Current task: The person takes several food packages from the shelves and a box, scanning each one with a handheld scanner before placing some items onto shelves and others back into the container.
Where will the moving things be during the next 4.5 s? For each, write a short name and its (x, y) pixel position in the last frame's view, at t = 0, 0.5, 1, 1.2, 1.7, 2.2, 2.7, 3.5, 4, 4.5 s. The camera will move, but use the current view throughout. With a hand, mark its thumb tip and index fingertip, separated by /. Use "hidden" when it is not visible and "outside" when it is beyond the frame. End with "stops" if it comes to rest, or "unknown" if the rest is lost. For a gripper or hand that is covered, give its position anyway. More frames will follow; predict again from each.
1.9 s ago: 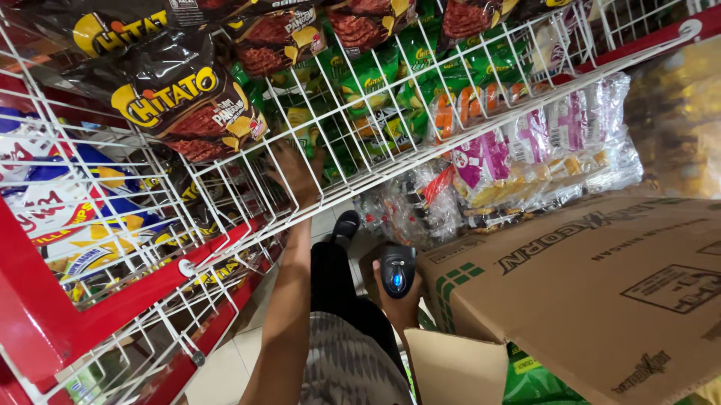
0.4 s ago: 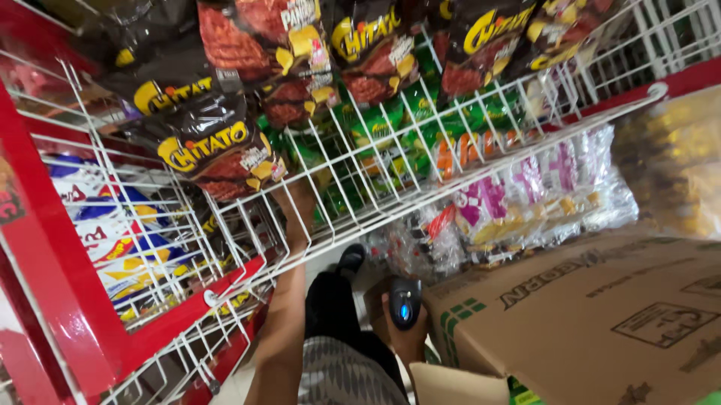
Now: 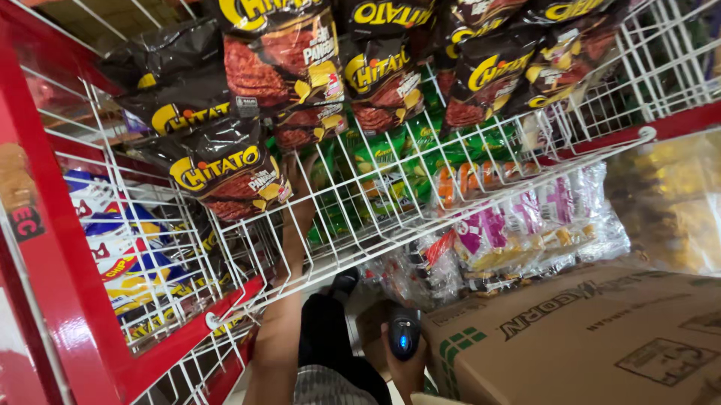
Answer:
black handheld barcode scanner: (403, 332) (403, 335) (403, 353) (404, 363) (399, 366) (397, 348) outside outside outside outside
left hand: (309, 182)/(311, 157) (327, 188)/(313, 157) (335, 181)/(315, 151) (335, 176)/(316, 149) (338, 183)/(322, 162) (375, 273)/(375, 251) outside outside outside outside
right hand: (385, 331)/(399, 329) (383, 338)/(402, 334) (384, 345)/(404, 347) (383, 350)/(403, 354) (381, 358)/(400, 364) (372, 356)/(384, 356) outside outside outside outside

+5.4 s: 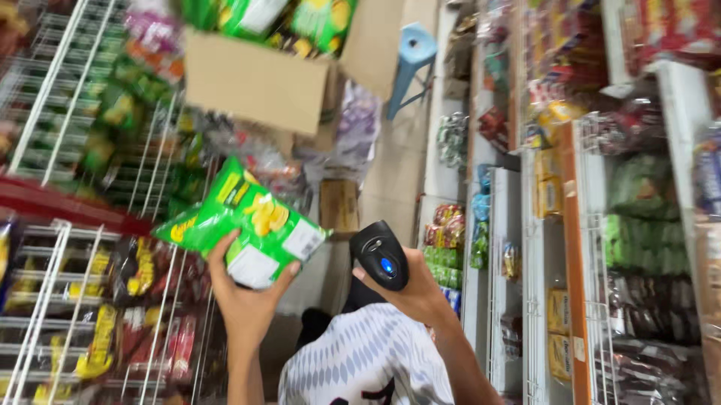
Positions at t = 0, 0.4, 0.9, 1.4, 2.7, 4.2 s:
black handheld barcode scanner: (380, 255) (364, 292) (463, 240) (537, 157) (496, 123) (399, 304)
green Chitato Lite chip bag: (250, 225) (270, 245) (388, 196) (476, 106) (462, 131) (396, 362)
light blue plastic stool: (415, 54) hidden hidden hidden (424, 40) (265, 304)
left hand: (295, 271)/(239, 237) (315, 289)/(260, 253) (424, 229)/(395, 185) (501, 134)/(491, 72) (430, 81)/(425, 59) (333, 321)/(297, 295)
right hand: (357, 275)/(371, 269) (348, 322)/(359, 311) (451, 259)/(456, 255) (520, 165)/(524, 172) (477, 125)/(484, 129) (418, 347)/(404, 321)

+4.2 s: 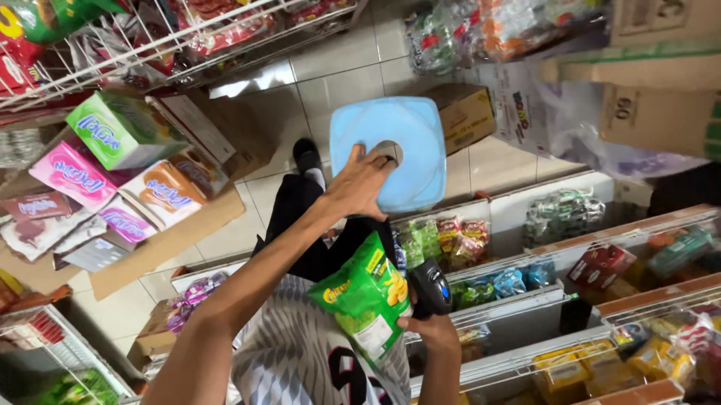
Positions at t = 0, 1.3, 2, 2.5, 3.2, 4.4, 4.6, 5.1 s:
black handheld barcode scanner: (430, 288) (595, 113) outside outside outside (560, 267) (577, 300) (551, 274)
green Chitato Lite chip bag: (365, 295) (468, 26) outside outside outside (424, 181) (448, 189) (373, 199)
light blue plastic stool: (388, 153) (290, 104) stops
left hand: (383, 222)/(393, 166) (399, 136)/(419, 74) outside outside outside (436, 245)/(364, 168) (456, 257)/(388, 166) (388, 261)/(295, 189)
right hand: (400, 327)/(413, 297) (512, 128)/(539, 118) outside outside outside/(710, 189) (507, 284)/(516, 262) (525, 294)/(538, 275) (494, 285)/(506, 276)

